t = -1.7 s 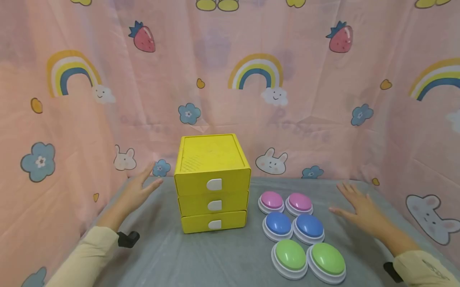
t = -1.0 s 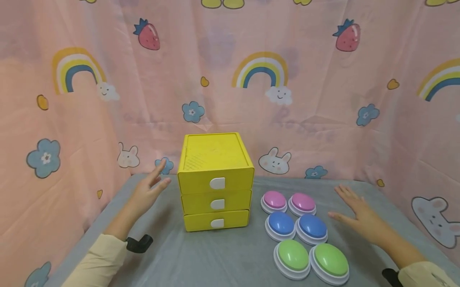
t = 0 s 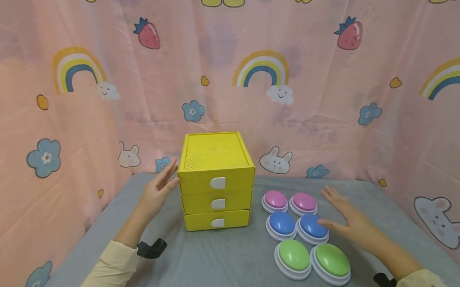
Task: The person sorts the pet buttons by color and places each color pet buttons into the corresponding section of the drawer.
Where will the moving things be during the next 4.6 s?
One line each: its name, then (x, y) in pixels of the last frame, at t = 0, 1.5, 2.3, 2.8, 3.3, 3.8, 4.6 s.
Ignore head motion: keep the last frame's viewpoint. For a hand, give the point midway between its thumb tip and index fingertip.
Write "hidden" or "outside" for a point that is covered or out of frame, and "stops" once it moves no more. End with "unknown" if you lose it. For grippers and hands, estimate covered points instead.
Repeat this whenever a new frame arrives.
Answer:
right hand: (325, 202) (292, 207) (256, 203) (243, 196) (236, 193) (232, 187) (228, 182)

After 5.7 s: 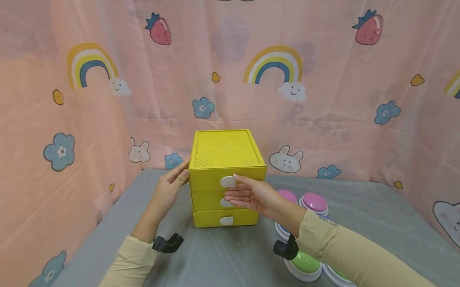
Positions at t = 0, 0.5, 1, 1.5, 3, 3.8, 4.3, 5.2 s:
yellow plastic drawer with white tab handle: (226, 179) (228, 182) (228, 186) (228, 189) (230, 198) (230, 202) (231, 205) (231, 208)
right hand: (238, 180) (239, 186) (240, 191) (240, 195) (242, 212) (243, 219) (244, 225) (244, 232)

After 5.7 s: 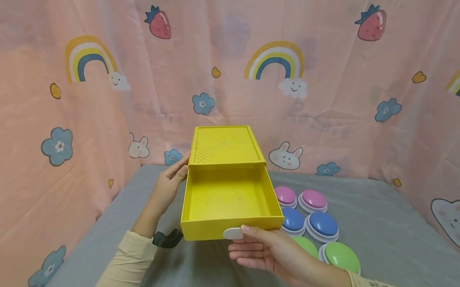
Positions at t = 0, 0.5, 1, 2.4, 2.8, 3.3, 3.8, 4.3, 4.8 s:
pink pet button with white base: (285, 197) (285, 197) (285, 197) (285, 197) (285, 197) (285, 197) (285, 196) (287, 182) (294, 164)
right hand: (244, 229) (244, 247) (272, 250) (290, 183) (290, 187) (290, 191) (290, 195) (292, 179) (299, 160)

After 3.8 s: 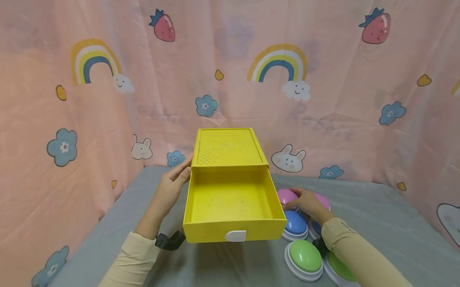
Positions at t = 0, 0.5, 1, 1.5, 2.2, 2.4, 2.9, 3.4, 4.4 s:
pink pet button with white base: (287, 199) (290, 185) (298, 166) (290, 157) (265, 166) (257, 168) (237, 175) (225, 183) (214, 200)
right hand: (292, 197) (295, 181) (302, 162) (296, 153) (270, 159) (264, 161) (243, 168) (232, 176) (219, 193)

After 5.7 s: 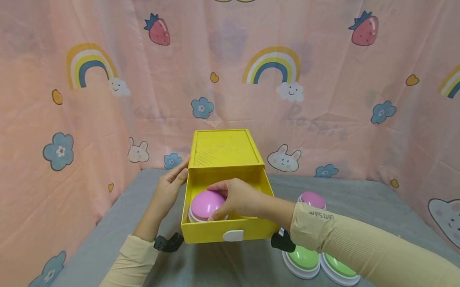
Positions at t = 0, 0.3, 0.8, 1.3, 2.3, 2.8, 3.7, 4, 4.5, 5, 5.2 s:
right hand: (213, 202) (213, 202) (214, 202) (237, 185) (300, 168) (317, 170) (327, 183) (327, 186) (324, 192) (319, 197) (319, 198)

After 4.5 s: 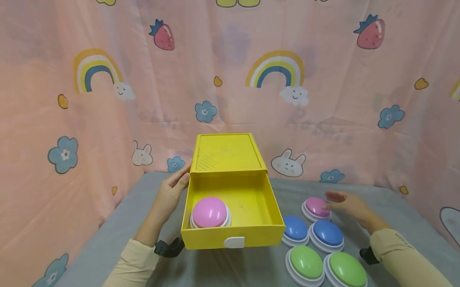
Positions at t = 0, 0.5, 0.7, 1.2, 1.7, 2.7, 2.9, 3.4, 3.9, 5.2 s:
pink pet button with white base: (316, 209) (316, 208) (316, 209) (316, 209) (320, 202) (319, 180) (313, 181) (305, 179) (295, 180) (260, 178)
right hand: (329, 198) (324, 202) (323, 204) (322, 205) (325, 198) (327, 176) (321, 175) (313, 173) (303, 174) (269, 172)

